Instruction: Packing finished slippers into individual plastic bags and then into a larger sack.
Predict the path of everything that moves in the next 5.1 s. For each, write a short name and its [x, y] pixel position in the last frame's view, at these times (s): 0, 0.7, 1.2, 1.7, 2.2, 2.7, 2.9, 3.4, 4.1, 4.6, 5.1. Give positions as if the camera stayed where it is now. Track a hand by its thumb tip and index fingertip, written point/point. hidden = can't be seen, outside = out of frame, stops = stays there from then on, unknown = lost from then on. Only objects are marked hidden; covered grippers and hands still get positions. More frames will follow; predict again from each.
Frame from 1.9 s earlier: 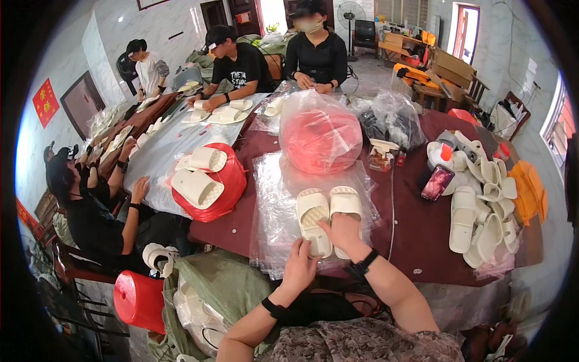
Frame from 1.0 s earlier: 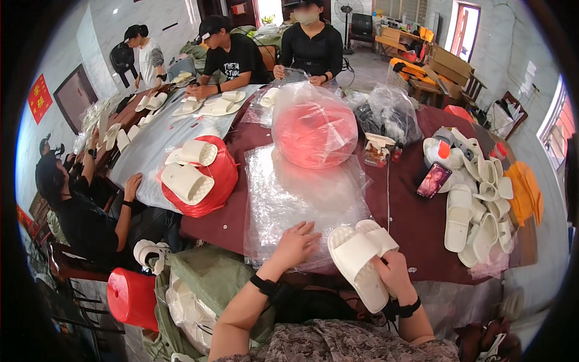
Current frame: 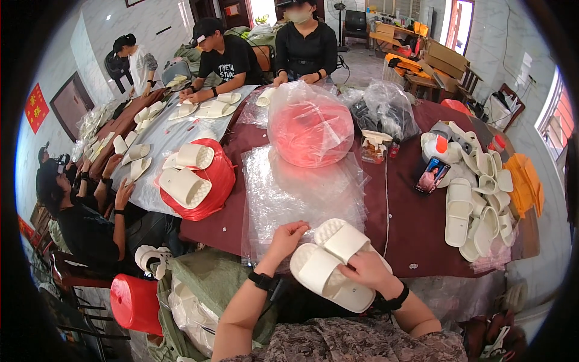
pair of cream slippers: [338, 263] [339, 243] [319, 231] [302, 218] [304, 220] [298, 224] [297, 224] [298, 225] [296, 214] [309, 226] [295, 242]
clear plastic bag: [303, 197] [308, 198] [317, 222] [314, 224] [304, 230] [301, 233] [301, 233] [300, 234] [299, 221] [306, 229] [288, 246]
left hand: [305, 228]/[307, 226] [318, 226]/[318, 220] [324, 275]/[335, 263] [312, 301]/[315, 289] [269, 267]/[267, 266] [260, 264]/[262, 263] [259, 264]/[262, 262] [261, 271]/[262, 270] [245, 251]/[249, 248] [274, 262]/[264, 248] [289, 270]/[299, 261]
right hand: [341, 265]/[351, 264] [332, 234]/[341, 238] [320, 233]/[329, 238] [298, 226]/[308, 215] [380, 262]/[373, 262] [347, 248]/[355, 238] [347, 253]/[355, 245] [355, 256]/[353, 257] [363, 222]/[365, 219] [353, 236]/[352, 223] [336, 259]/[332, 251]

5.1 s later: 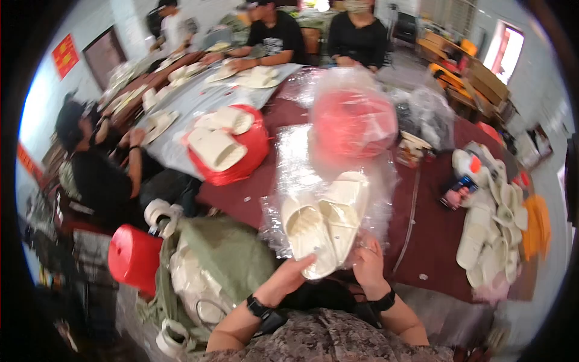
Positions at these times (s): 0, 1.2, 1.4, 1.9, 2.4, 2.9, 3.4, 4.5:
pair of cream slippers: [324, 224] [202, 261] [208, 255] [207, 257] hidden hidden hidden hidden
clear plastic bag: [324, 226] [207, 269] [210, 262] [215, 268] hidden hidden hidden hidden
pair of cream slippers: [219, 137] [219, 137] [219, 137] [219, 137] [219, 137] [230, 132] [225, 140] [361, 204]
green woven sack: [215, 271] [210, 277] [214, 272] [221, 271] [230, 276] [244, 277] stops
left hand: [312, 252]/[323, 244] [195, 268]/[200, 266] [213, 258]/[221, 259] [223, 258]/[226, 258] [239, 236]/[216, 202] [251, 141]/[218, 105] [230, 130]/[220, 127] [330, 227]/[325, 207]
right hand: [358, 252]/[357, 243] [252, 249]/[251, 242] [248, 259]/[246, 251] [250, 283]/[242, 276] [252, 286]/[245, 268] [360, 279]/[360, 257] [378, 275]/[378, 260] [373, 225]/[378, 214]

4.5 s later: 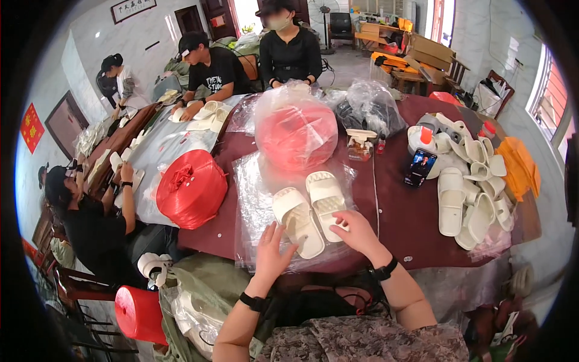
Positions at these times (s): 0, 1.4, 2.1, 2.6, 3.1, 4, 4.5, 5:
pair of cream slippers: [313, 214] [337, 232] [338, 263] [334, 260] [321, 231] [289, 223] stops
clear plastic bag: [294, 213] [294, 213] [292, 210] [295, 208] [308, 211] [298, 233] [301, 233] [296, 235]
left hand: [293, 244]/[282, 226] [292, 243]/[293, 230] [298, 234]/[300, 228] [306, 240]/[308, 231] [316, 245]/[322, 231] [286, 266]/[263, 244] [276, 271]/[260, 257] [272, 271]/[267, 265]
right hand: [332, 229]/[335, 216] [342, 228]/[352, 236] [346, 267]/[350, 261] [331, 262]/[340, 258] [319, 232]/[327, 233] [301, 273]/[296, 251] [355, 220]/[357, 214] [339, 244]/[341, 241]

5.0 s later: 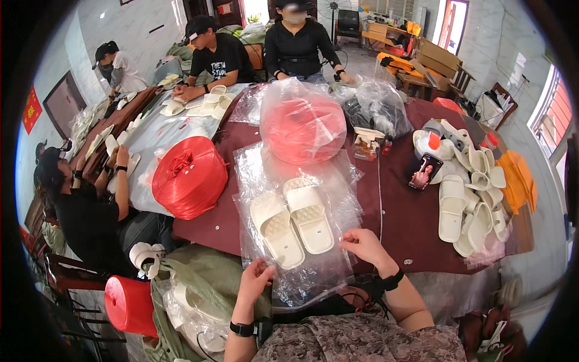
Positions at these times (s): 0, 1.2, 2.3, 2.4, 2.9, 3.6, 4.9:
pair of cream slippers: [293, 222] [290, 223] [290, 234] [288, 237] [286, 245] [144, 304] [186, 322]
clear plastic bag: [299, 231] [296, 225] [294, 235] [290, 239] [286, 248] [160, 310] [194, 325]
left hand: [272, 267]/[266, 260] [259, 273]/[259, 272] [265, 279]/[270, 264] [273, 270]/[282, 258] [286, 279]/[284, 264] [155, 337]/[142, 326] [313, 311]/[315, 288]
right hand: [342, 243]/[344, 239] [346, 238]/[347, 234] [344, 254]/[345, 246] [339, 258]/[343, 250] [316, 283]/[319, 279] [244, 303]/[241, 283] [374, 293]/[376, 289]

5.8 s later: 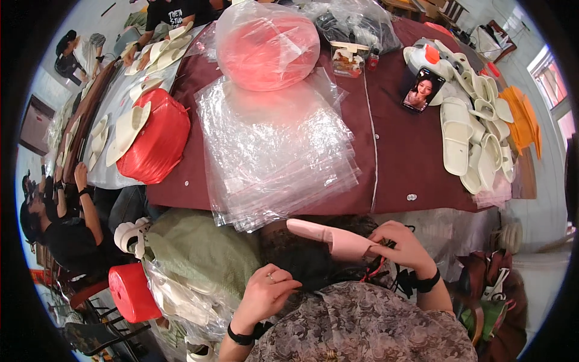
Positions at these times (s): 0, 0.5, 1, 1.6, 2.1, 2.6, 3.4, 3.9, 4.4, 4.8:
pink slipper: [333, 239] [411, 154] [395, 155] [395, 155] [390, 149] [289, 117] [281, 146] [286, 148] [285, 147] [278, 151]
left hand: [292, 291]/[298, 285] [298, 284]/[304, 278] [305, 280]/[311, 272] [302, 276]/[306, 270] [304, 272]/[306, 268] [304, 263]/[308, 257] [345, 247]/[344, 243] [341, 241]/[340, 235] [332, 231]/[333, 227] [359, 237]/[357, 230]
right hand: [373, 251]/[376, 245] [448, 172]/[444, 178] [344, 258]/[333, 252] [345, 270]/[348, 263] [400, 174]/[399, 157] [312, 161]/[308, 152] [297, 183]/[286, 171] [312, 191]/[291, 172] [312, 186]/[289, 169] [306, 188]/[284, 169]

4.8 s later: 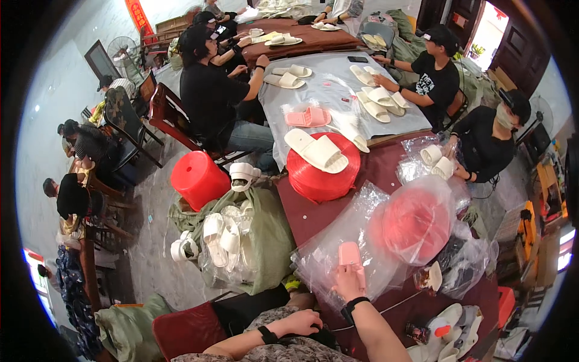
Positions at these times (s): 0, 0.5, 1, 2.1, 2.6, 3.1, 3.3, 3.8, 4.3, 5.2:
white clog with charms: [185, 247] [185, 247] [185, 247] [184, 239] [160, 231] [253, 218] [336, 236] [358, 231] [343, 228] hidden
white clog with charms: [243, 176] [243, 176] [243, 176] [243, 176] [243, 176] [243, 176] [243, 176] [243, 176] [243, 178] [359, 234]
left hand: [317, 331]/[320, 329] [311, 349]/[314, 343] [299, 356]/[298, 348] [208, 306]/[206, 304] [214, 293]/[212, 286] [209, 259]/[206, 258] [211, 261]/[208, 261] [211, 264]/[208, 265] [210, 269]/[212, 274] [206, 266]/[207, 268]
right hand: [335, 287]/[341, 271] [339, 283]/[345, 268] [339, 285]/[345, 268] [188, 265]/[178, 256] [178, 254]/[176, 240] [290, 251]/[296, 240] [362, 275]/[358, 263] [342, 258]/[349, 252] [239, 181]/[251, 164] [366, 264]/[355, 253]

